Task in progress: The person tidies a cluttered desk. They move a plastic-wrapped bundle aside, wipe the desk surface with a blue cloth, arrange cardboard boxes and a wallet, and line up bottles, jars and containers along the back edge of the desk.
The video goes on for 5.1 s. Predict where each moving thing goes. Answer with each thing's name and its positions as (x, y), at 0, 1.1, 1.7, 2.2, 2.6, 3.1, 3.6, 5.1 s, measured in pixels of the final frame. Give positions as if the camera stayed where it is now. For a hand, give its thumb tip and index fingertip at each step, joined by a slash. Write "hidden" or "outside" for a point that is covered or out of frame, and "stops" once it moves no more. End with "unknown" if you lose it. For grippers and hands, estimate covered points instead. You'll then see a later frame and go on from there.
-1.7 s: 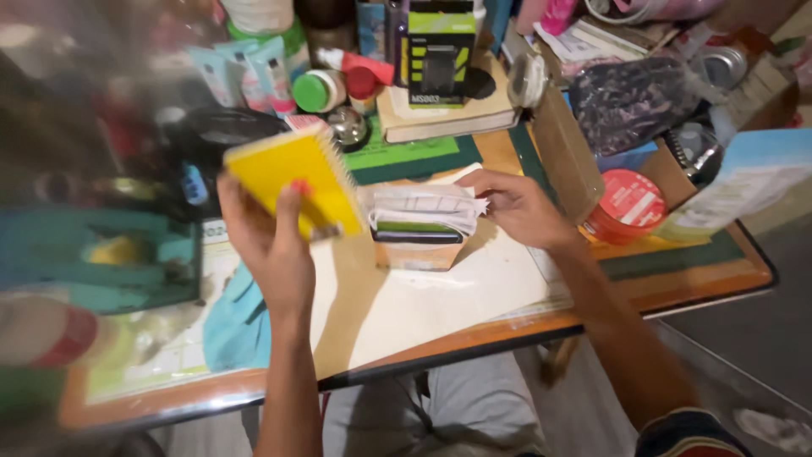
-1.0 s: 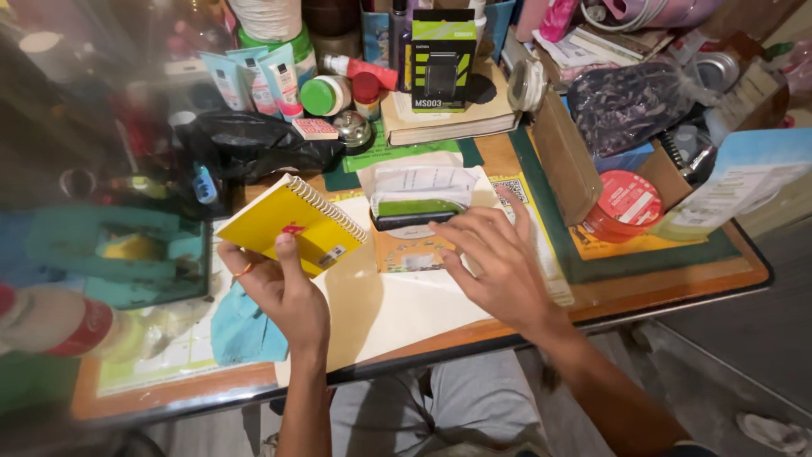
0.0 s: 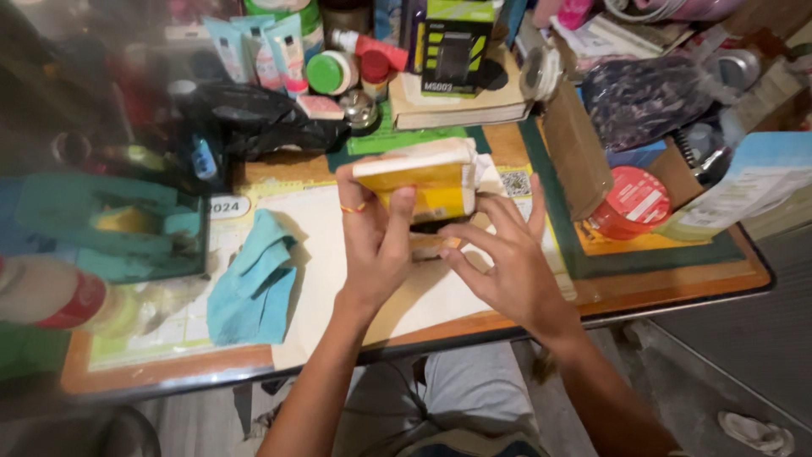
yellow spiral notebook: (419, 184) (460, 206) (470, 209) (468, 216) (459, 211) (435, 209) stops
orange cardboard box of papers: (426, 237) (430, 226) (431, 225) (429, 222) (430, 219) (425, 218) (416, 213) (402, 216)
left hand: (408, 190)/(391, 164) (418, 224)/(425, 186) (415, 233)/(426, 203) (415, 247)/(430, 218) (417, 238)/(424, 216) (421, 239)/(361, 181) (420, 240)/(374, 185) (409, 242)/(362, 188)
right hand: (443, 253)/(448, 235) (459, 238)/(456, 219) (469, 234)/(489, 199) (476, 226)/(478, 222) (474, 222)/(478, 216) (448, 245)/(484, 168) (422, 245)/(446, 177) (464, 84)/(488, 59)

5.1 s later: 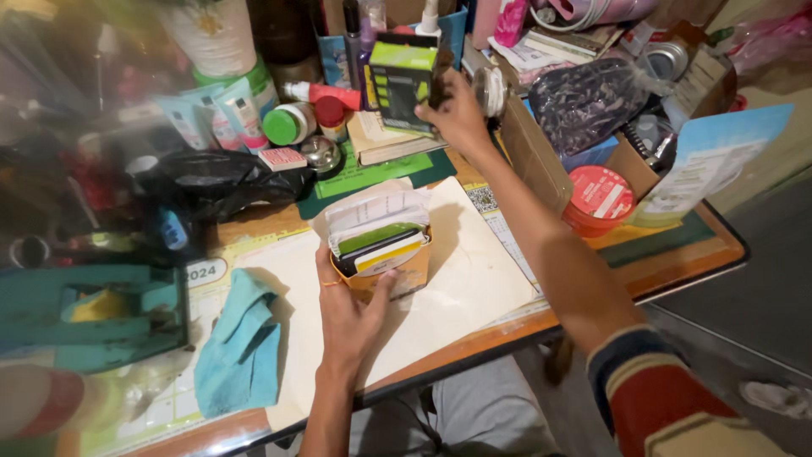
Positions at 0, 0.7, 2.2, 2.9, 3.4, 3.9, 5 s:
black and lime green product box: (406, 84) (504, 266) (442, 306) (471, 302) (472, 316) (457, 327) (465, 319)
left hand: (391, 274)/(335, 231) (377, 274)/(279, 253) (459, 329)/(401, 287) (497, 329)/(439, 260) (502, 359)/(496, 282) (494, 377)/(455, 311) (462, 363)/(445, 313)
right hand: (418, 111)/(436, 83) (523, 291)/(530, 246) (463, 308)/(463, 262) (521, 309)/(495, 246) (510, 345)/(497, 270) (493, 359)/(487, 289) (452, 364)/(453, 287)

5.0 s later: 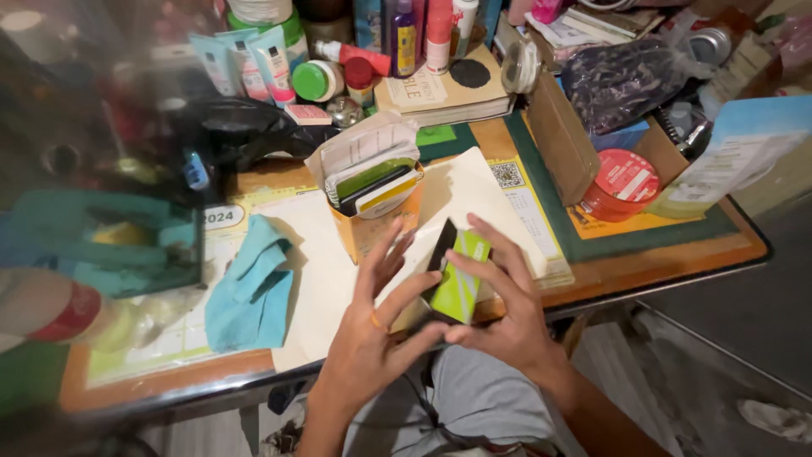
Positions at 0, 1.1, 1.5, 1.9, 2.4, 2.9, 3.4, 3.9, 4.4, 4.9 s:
black and lime green product box: (457, 274) (431, 267) (434, 272) (421, 282) (416, 279) (414, 279) (408, 278) (410, 271) (414, 282) (420, 286)
left hand: (448, 327)/(438, 274) (411, 302)/(399, 259) (413, 295)/(403, 252) (412, 297)/(397, 248) (403, 304)/(387, 253) (404, 302)/(380, 242) (405, 308)/(378, 248) (413, 302)/(384, 243) (415, 315)/(399, 249) (431, 332)/(411, 255)
right hand: (438, 328)/(450, 253) (438, 293)/(456, 248) (436, 295)/(466, 243) (464, 297)/(474, 248) (463, 306)/(463, 252) (455, 314)/(453, 262) (440, 321)/(449, 263) (468, 295)/(469, 279) (457, 309)/(454, 289) (453, 316)/(454, 298)

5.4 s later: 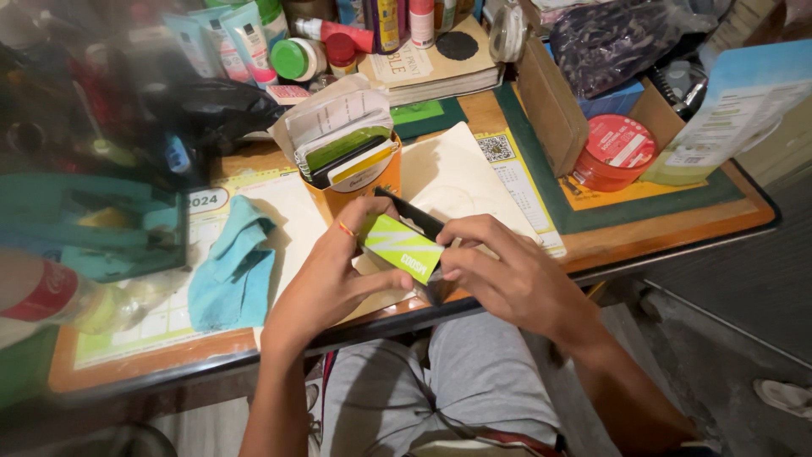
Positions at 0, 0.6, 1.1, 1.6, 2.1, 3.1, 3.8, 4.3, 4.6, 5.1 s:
left hand: (416, 285)/(392, 207) (427, 276)/(400, 208) (429, 266)/(380, 220) (382, 282)/(366, 280) (394, 287)/(389, 248) (371, 304)/(380, 248) (371, 269)/(368, 251) (390, 281)/(357, 238) (387, 280)/(371, 248) (367, 257)/(356, 229)
right hand: (449, 278)/(448, 263) (462, 271)/(463, 259) (464, 262)/(468, 254) (455, 287)/(463, 273) (437, 273)/(416, 233) (431, 266)/(443, 236) (455, 254)/(455, 232) (475, 248)/(459, 214) (465, 260)/(463, 223) (464, 243)/(460, 219)

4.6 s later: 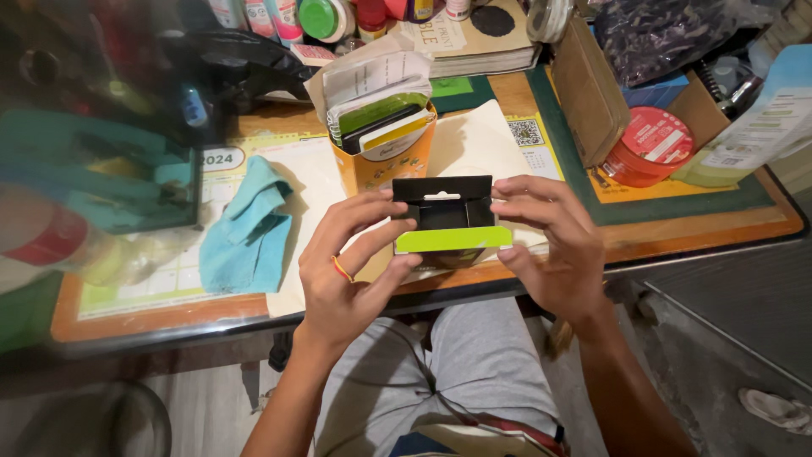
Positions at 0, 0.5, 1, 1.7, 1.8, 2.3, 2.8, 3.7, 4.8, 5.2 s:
black and lime green product box: (447, 223) (444, 212) (445, 229) (461, 237) (460, 236) (457, 235) (459, 225) (448, 236) (452, 223) (454, 215)
left hand: (417, 255)/(406, 220) (401, 229)/(395, 199) (420, 221)/(408, 196) (457, 258)/(427, 222) (457, 254)/(425, 228) (450, 270)/(423, 242) (458, 245)/(427, 217) (425, 213)/(423, 190) (433, 205)/(418, 165) (428, 198)/(431, 179)
right hand: (498, 242)/(501, 204) (499, 225)/(500, 198) (488, 218)/(491, 196) (487, 246)/(482, 227) (485, 245)/(479, 224) (458, 253)/(466, 236) (470, 220)/(469, 211) (470, 215)/(473, 210) (472, 201)/(475, 174) (486, 203)/(479, 170)

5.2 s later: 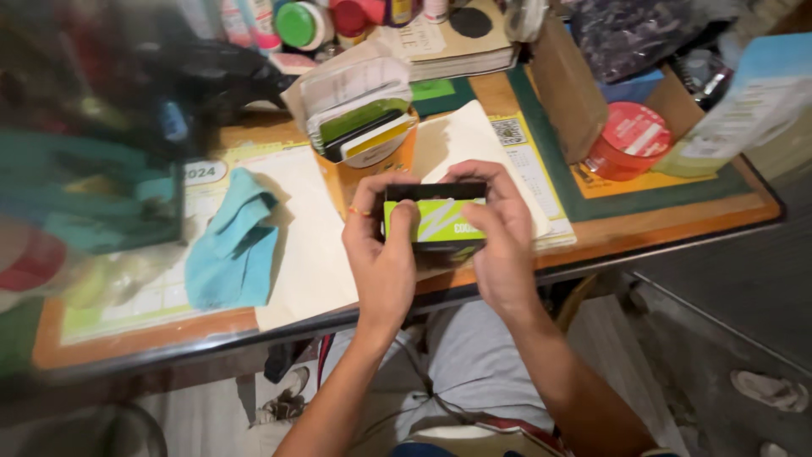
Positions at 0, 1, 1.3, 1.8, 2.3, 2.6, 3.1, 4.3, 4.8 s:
black and lime green product box: (435, 221) (418, 215) (419, 214) (424, 207) (422, 206) (419, 203) (419, 208) (277, 273) (61, 278)
left hand: (407, 204)/(410, 185) (393, 195)/(382, 169) (394, 192)/(377, 170) (396, 181)/(407, 178) (398, 186)/(401, 171) (397, 185)/(398, 164) (401, 180)/(404, 163) (254, 336)/(193, 297) (110, 332)/(30, 327)
right hand: (466, 207)/(458, 174) (499, 185)/(489, 177) (479, 195)/(473, 192) (476, 199)/(465, 183) (472, 214)/(459, 190) (470, 211)/(450, 189) (470, 214)/(461, 185) (320, 264)/(303, 214) (377, 235)/(368, 222)

